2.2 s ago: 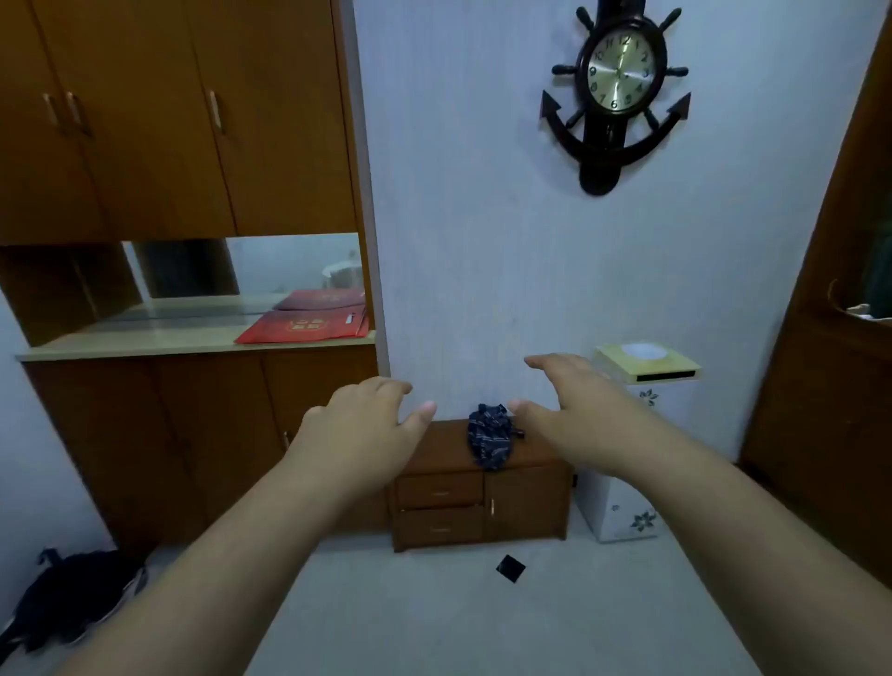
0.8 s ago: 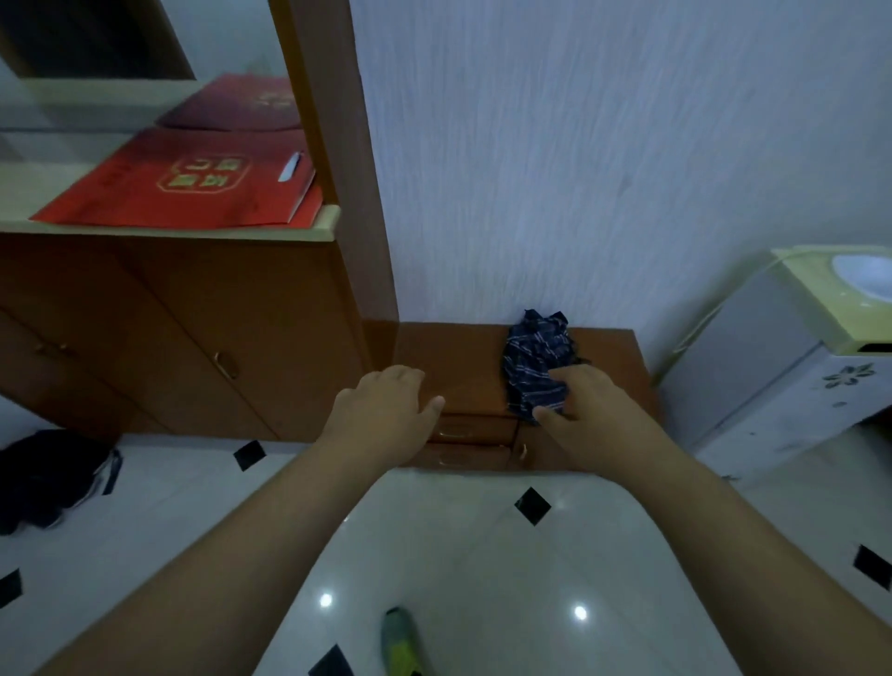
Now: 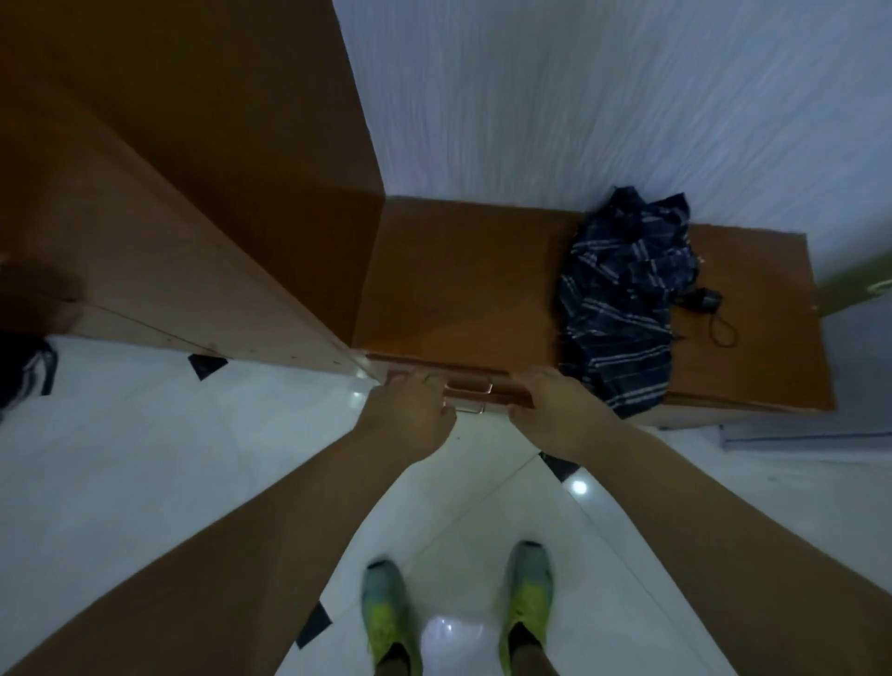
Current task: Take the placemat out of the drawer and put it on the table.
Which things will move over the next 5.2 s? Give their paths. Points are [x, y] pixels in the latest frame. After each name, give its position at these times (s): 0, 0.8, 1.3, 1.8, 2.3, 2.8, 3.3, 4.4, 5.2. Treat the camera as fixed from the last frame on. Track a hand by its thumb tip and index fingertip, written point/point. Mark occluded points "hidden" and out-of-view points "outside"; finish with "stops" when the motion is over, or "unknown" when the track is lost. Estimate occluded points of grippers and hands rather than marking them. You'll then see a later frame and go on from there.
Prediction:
wooden drawer with metal handle: [460, 383] [465, 380] [460, 391] [455, 426] [454, 451] stops
green and yellow floral placemat: hidden [461, 378] [461, 378] [461, 378] [461, 404] [459, 401] [446, 411] hidden hidden
left hand: [451, 405]/[444, 379] [452, 438]/[457, 396] [444, 427]/[444, 387] [418, 427]/[402, 417] [401, 408]/[404, 411] [411, 398]/[409, 401] [380, 417]/[394, 395] unknown
right hand: [511, 407]/[510, 387] [473, 436]/[474, 398] [485, 426]/[494, 395] [497, 428]/[515, 414] [496, 431]/[506, 421] [511, 431]/[510, 421] [504, 427]/[507, 418] outside unknown

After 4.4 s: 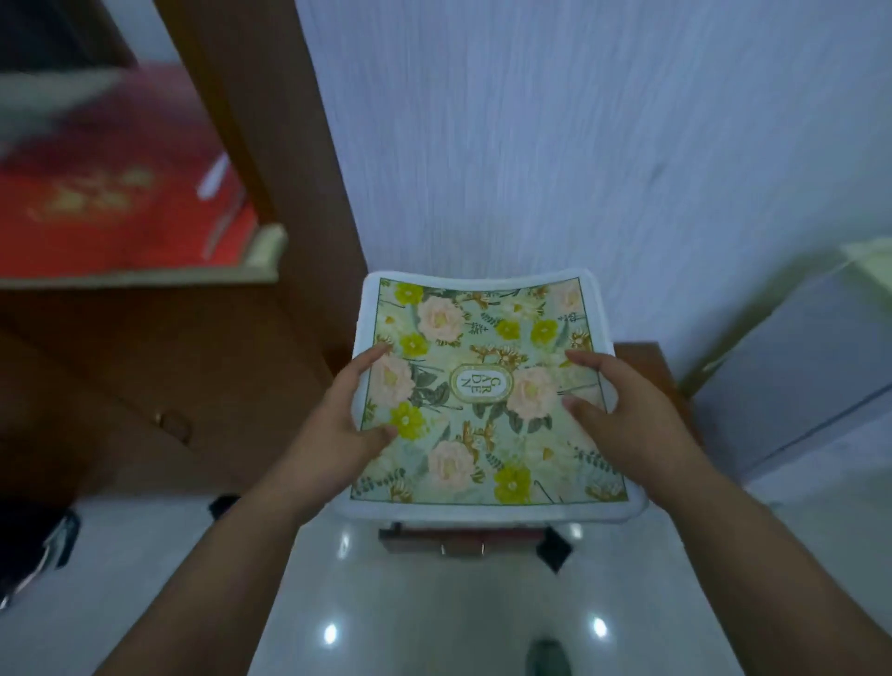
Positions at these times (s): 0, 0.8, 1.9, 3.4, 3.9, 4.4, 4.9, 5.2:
green and yellow floral placemat: [482, 387] [623, 35] hidden hidden hidden hidden hidden hidden
left hand: [398, 427]/[393, 347] [389, 195]/outside unknown
right hand: [567, 390]/[567, 352] [801, 41]/outside unknown

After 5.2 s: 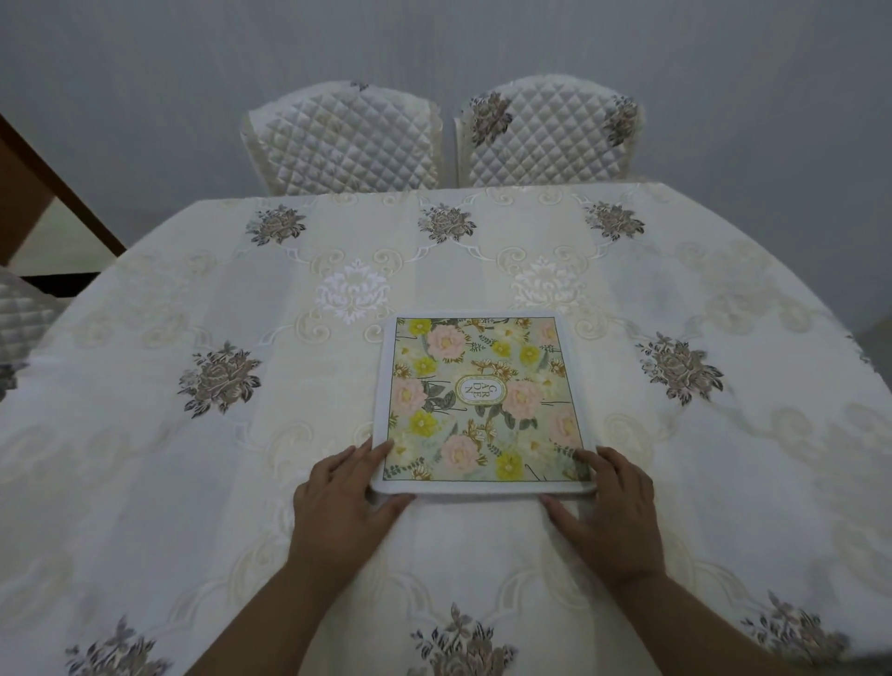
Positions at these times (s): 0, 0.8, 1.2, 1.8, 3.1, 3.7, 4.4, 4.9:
green and yellow floral placemat: [481, 394] [481, 390] [484, 427] [484, 427] hidden hidden hidden hidden
left hand: [409, 492]/[386, 439] [423, 483]/[392, 434] [483, 491]/[446, 378] unknown
right hand: [549, 501]/[580, 459] [549, 491]/[569, 439] [696, 497]/[690, 416] unknown

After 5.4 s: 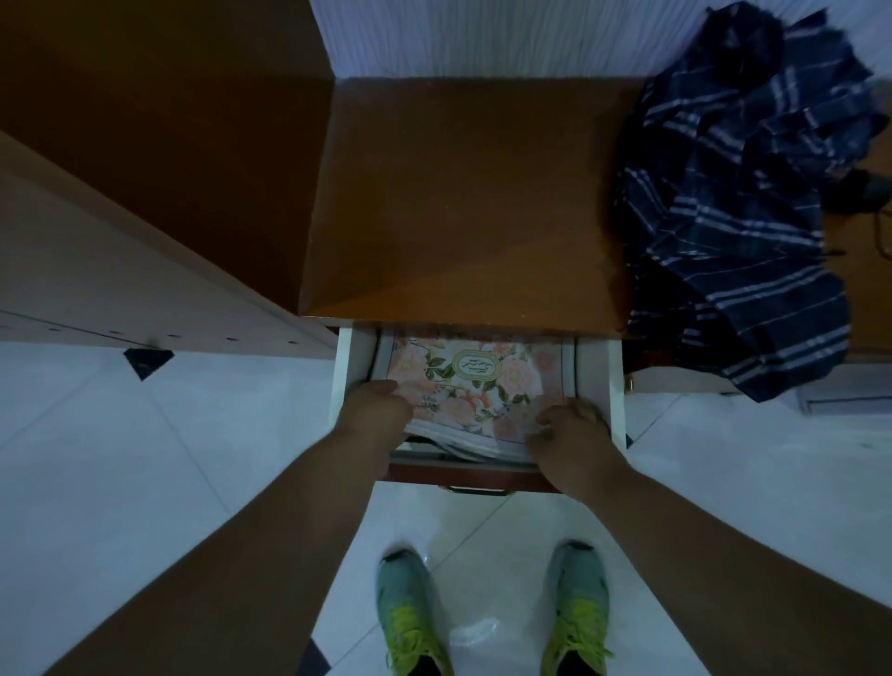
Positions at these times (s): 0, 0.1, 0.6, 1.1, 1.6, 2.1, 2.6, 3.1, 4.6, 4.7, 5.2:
pink floral placemat: [475, 382] [470, 376] [467, 396] [496, 456] hidden hidden hidden hidden hidden hidden hidden
left hand: [405, 412]/[398, 383] [403, 400]/[398, 368] [378, 434]/[391, 403] [368, 464]/[389, 421] unknown
right hand: [539, 425]/[533, 425] [545, 420]/[535, 425] [524, 409]/[542, 372] [604, 462]/[593, 415] unknown

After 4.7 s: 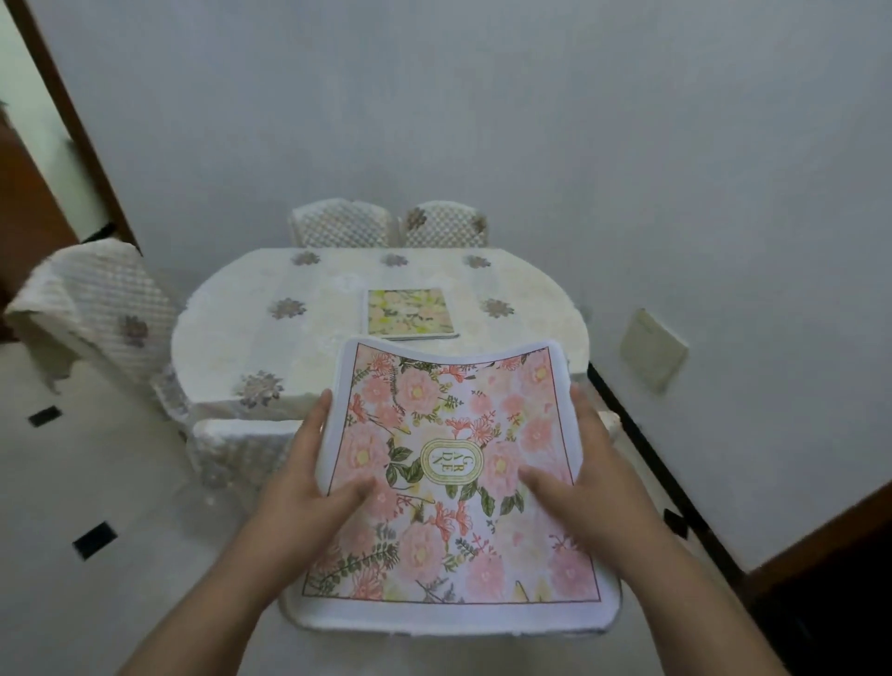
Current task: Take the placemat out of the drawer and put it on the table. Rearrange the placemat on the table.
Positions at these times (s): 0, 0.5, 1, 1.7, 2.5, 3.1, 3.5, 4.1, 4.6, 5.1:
pink floral placemat: [453, 464] [417, 343] [433, 313] [407, 294] [406, 300] [409, 302] [413, 323] [428, 241] [408, 261] [187, 395]
left hand: [371, 479]/[329, 389] [371, 348]/[344, 298] [395, 314]/[375, 281] [385, 317]/[363, 308] [381, 332]/[368, 318] [376, 321]/[372, 316] [383, 331]/[387, 321] [389, 246]/[390, 225] [365, 288]/[348, 253] [112, 480]/[56, 431]
right hand: [524, 469]/[564, 380] [460, 344]/[493, 297] [472, 312]/[486, 284] [445, 317]/[458, 307] [443, 335]/[450, 320] [449, 318]/[444, 315] [450, 333]/[443, 321] [469, 250]/[473, 233] [460, 261]/[451, 230] [271, 356]/[240, 321]

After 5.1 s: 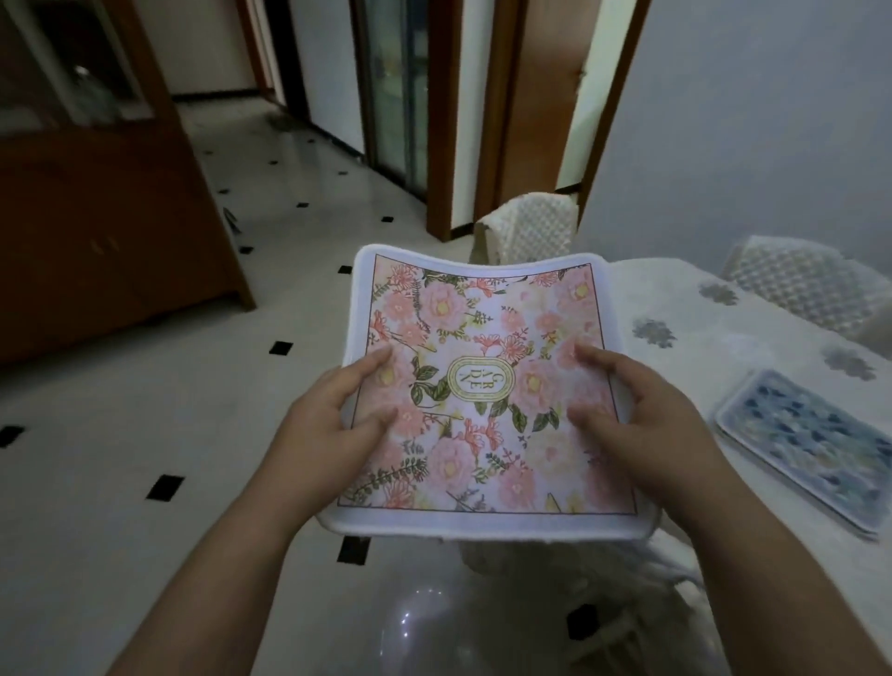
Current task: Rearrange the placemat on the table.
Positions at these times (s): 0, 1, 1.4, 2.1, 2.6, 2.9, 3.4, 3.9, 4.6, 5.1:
pink floral placemat: [481, 382] [275, 251] [298, 176] [369, 118] [441, 104] [484, 96] [548, 98] [612, 111] [711, 119] [744, 144]
left hand: [390, 404]/[391, 343] [219, 263]/[219, 230] [253, 186]/[252, 157] [341, 120]/[347, 101] [420, 101]/[427, 86] [463, 95]/[471, 83] [536, 95]/[548, 86] [607, 105]/[620, 96] [716, 118]/[735, 109] [763, 143]/[782, 135]
right hand: [577, 404]/[579, 346] [331, 262]/[339, 230] [343, 185]/[346, 163] [394, 130]/[402, 115] [461, 116]/[474, 105] [500, 108]/[514, 97] [550, 109]/[568, 102] [603, 124]/[621, 118] [689, 126]/[707, 119] [709, 149]/[719, 145]

